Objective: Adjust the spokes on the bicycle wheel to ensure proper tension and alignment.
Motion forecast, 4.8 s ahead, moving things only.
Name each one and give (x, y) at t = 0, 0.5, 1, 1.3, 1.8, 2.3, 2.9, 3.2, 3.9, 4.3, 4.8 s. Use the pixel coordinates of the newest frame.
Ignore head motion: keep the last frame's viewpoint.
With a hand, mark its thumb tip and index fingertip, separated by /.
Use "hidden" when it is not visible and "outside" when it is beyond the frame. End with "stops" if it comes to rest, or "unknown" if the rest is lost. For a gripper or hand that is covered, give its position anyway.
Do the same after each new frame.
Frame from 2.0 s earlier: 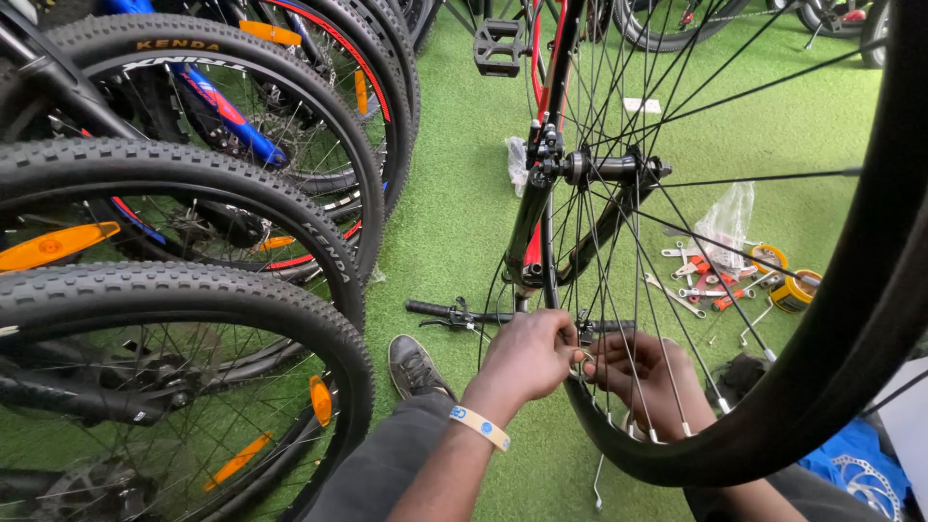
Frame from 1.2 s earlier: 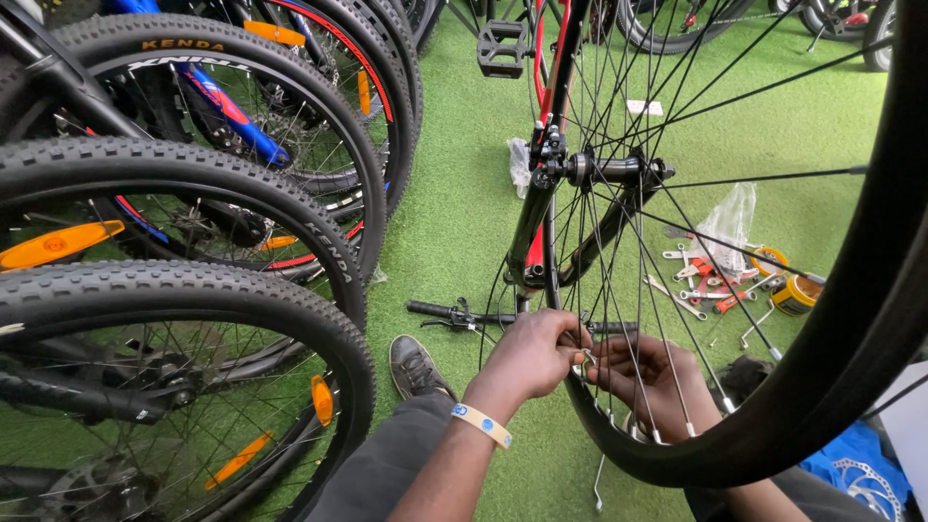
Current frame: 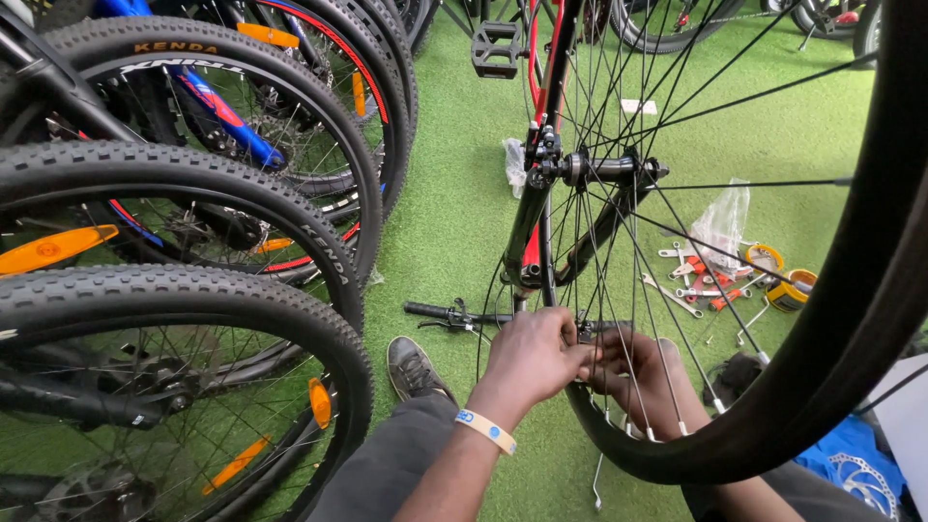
small round metal spoke wrench: (587, 362) (585, 367) (595, 360) (605, 357) (587, 365) (590, 370) (583, 366) (578, 363) (577, 359) stops
left hand: (590, 354)/(572, 353) (593, 352)/(572, 337) (596, 330)/(574, 325) (572, 314)/(572, 300) (564, 343)/(563, 341) (552, 358)/(561, 360) (558, 359)/(566, 356) (564, 355)/(568, 357) (580, 369)/(576, 376) (583, 365)/(563, 348) (563, 335)/(559, 337)
right hand: (578, 376)/(592, 354) (581, 359)/(589, 364) (595, 358)/(592, 352) (594, 355)/(601, 345) (584, 365)/(586, 349) (579, 369)/(576, 351) (588, 371)/(571, 348) (616, 348)/(577, 348) (586, 358)/(586, 349) (582, 381)/(571, 344) (582, 372)/(589, 356)

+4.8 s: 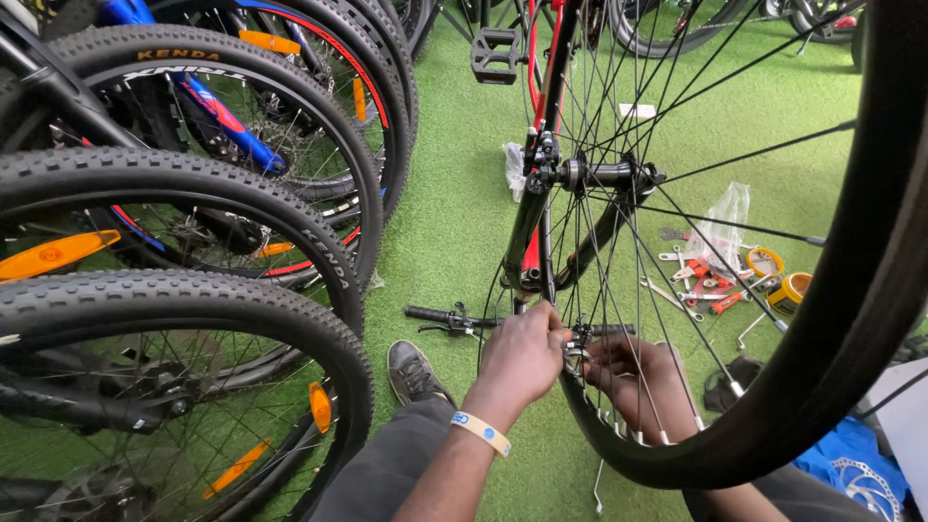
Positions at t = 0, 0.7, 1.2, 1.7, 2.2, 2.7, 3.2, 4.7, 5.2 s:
left hand: (563, 335)/(559, 337) (571, 355)/(572, 343) (569, 350)/(564, 339) (569, 350)/(566, 339) (557, 343)/(560, 344) (572, 350)/(572, 338) (568, 355)/(577, 349) (567, 348)/(574, 345) (572, 345)/(570, 351)
right hand: (582, 372)/(589, 356) (579, 359)/(581, 349) (580, 358)/(568, 340) (582, 376)/(574, 343) (597, 370)/(577, 348) (582, 365)/(583, 343) (590, 371)/(581, 344) (578, 370)/(578, 348) (578, 370)/(578, 351)

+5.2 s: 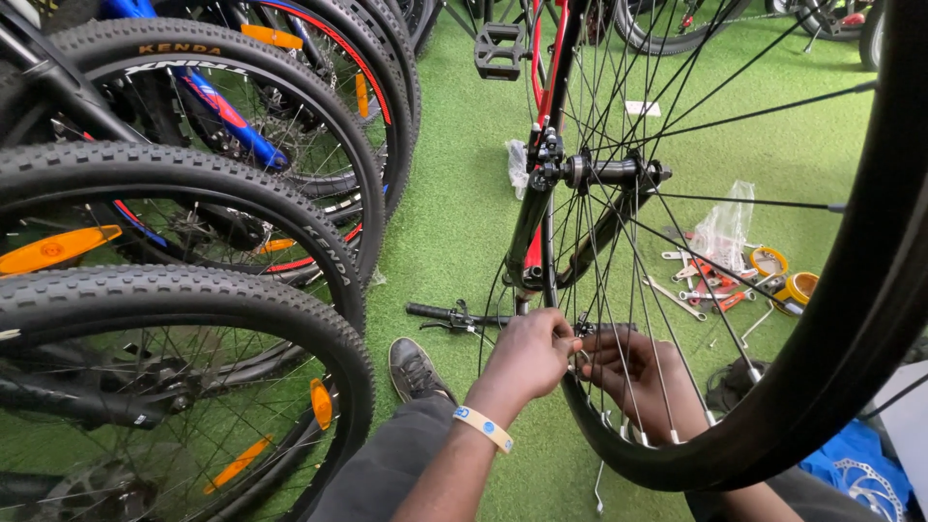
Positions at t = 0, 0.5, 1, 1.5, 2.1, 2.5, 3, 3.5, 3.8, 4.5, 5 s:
small round metal spoke wrench: (579, 360) (571, 366) (587, 367) (585, 364) (588, 366) (584, 368) (581, 370) (574, 359) (578, 367) (577, 365) (595, 348)
left hand: (573, 343)/(572, 349) (576, 361)/(571, 366) (580, 356)/(565, 333) (588, 346)/(567, 347) (585, 347)/(565, 357) (583, 347)/(570, 348) (591, 353)/(575, 341) (570, 351)/(567, 341) (584, 356)/(570, 340) (583, 348)/(565, 353) (556, 342)/(567, 317)
right hand: (580, 368)/(579, 349) (574, 368)/(572, 352) (584, 367)/(576, 353) (576, 384)/(577, 355) (579, 367)/(573, 351) (588, 371)/(589, 341) (573, 380)/(570, 360) (578, 356)/(591, 354) (577, 363)/(579, 355) (573, 375)/(571, 359) (601, 353)/(604, 336)

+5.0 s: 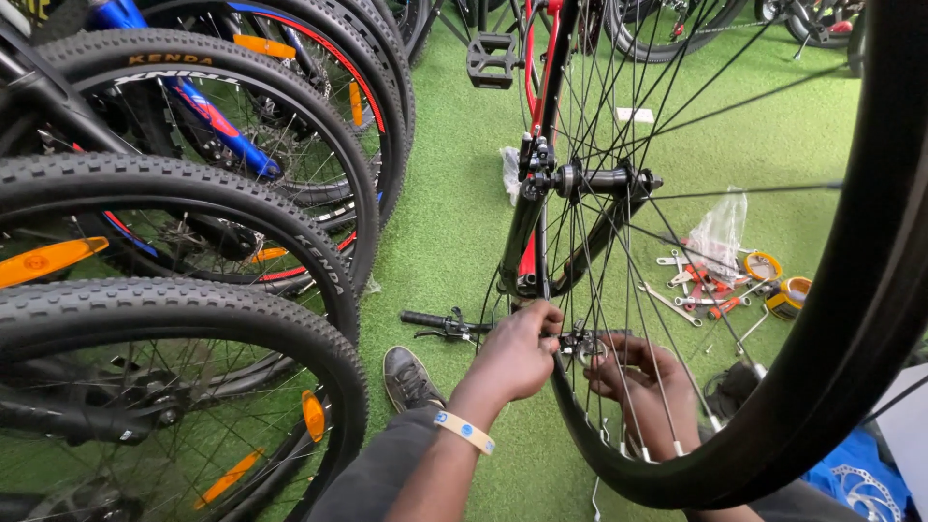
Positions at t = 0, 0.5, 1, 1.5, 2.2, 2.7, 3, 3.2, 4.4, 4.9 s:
small round metal spoke wrench: (592, 354) (576, 372) (567, 365) (569, 374) (572, 375) (575, 375) (577, 372) (574, 369) (577, 366) (567, 364)
left hand: (552, 349)/(563, 323) (559, 345)/(561, 345) (551, 358)/(556, 359) (563, 363)/(565, 371) (568, 364)/(561, 355) (564, 362)/(566, 354) (584, 362)/(561, 354) (565, 363)/(561, 358) (571, 357)/(566, 350) (555, 371)/(561, 361)
right hand: (597, 359)/(600, 342) (624, 358)/(593, 358) (575, 381)/(570, 355) (578, 385)/(571, 364) (570, 383)/(567, 347) (572, 370)/(579, 362) (581, 386)/(572, 360) (578, 381)/(576, 355) (575, 369)/(576, 353) (584, 366)/(568, 352)

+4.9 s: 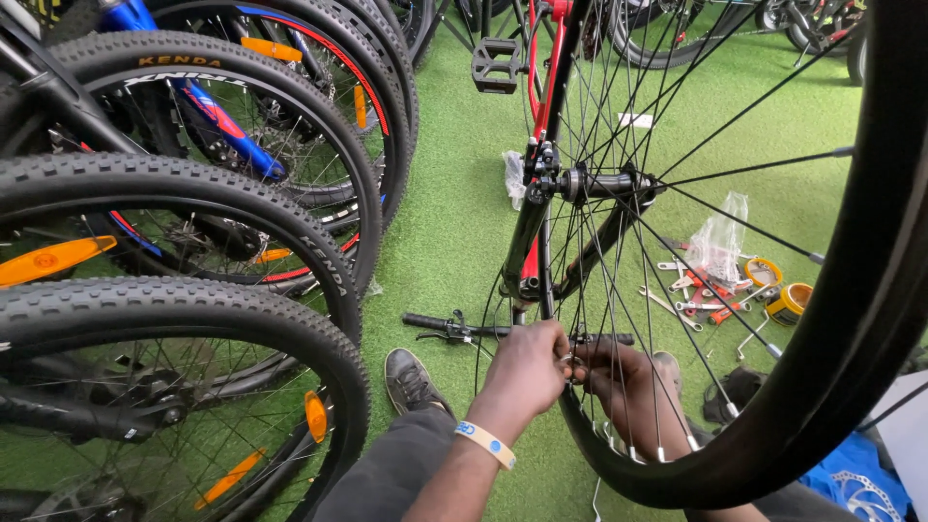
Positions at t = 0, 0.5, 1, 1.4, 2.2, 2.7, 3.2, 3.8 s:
left hand: (560, 374)/(566, 363) (557, 373)/(564, 379) (575, 366)/(557, 351) (585, 362)/(555, 348) (577, 369)/(565, 354) (576, 361)/(565, 356) (573, 355)/(575, 360) (563, 310)/(559, 338)
right hand: (588, 369)/(572, 355) (568, 377)/(563, 361) (586, 381)/(572, 362) (575, 395)/(568, 376) (574, 388)/(574, 368) (574, 376)/(578, 371) (569, 380)/(570, 364) (574, 367)/(577, 351)

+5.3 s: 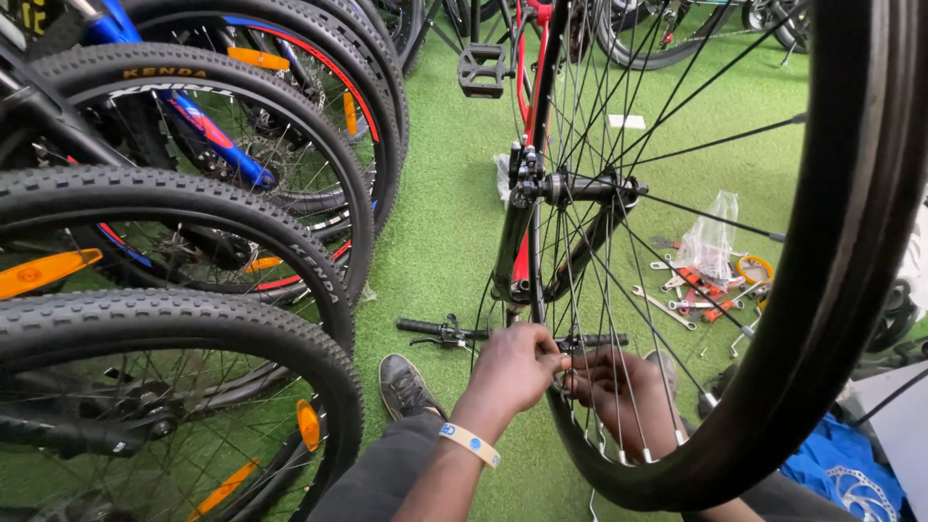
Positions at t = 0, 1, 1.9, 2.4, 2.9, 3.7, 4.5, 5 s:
left hand: (566, 362)/(556, 371) (562, 378)/(559, 369) (543, 381)/(553, 368) (543, 385)/(553, 368) (533, 390)/(551, 371) (536, 384)/(546, 375) (557, 379)/(549, 356) (569, 375)/(550, 358)
right hand: (566, 383)/(574, 369) (572, 388)/(561, 371) (573, 380)/(574, 369) (567, 391)/(574, 373) (564, 391)/(566, 364) (567, 384)/(561, 360) (572, 383)/(574, 373) (568, 400)/(552, 372)

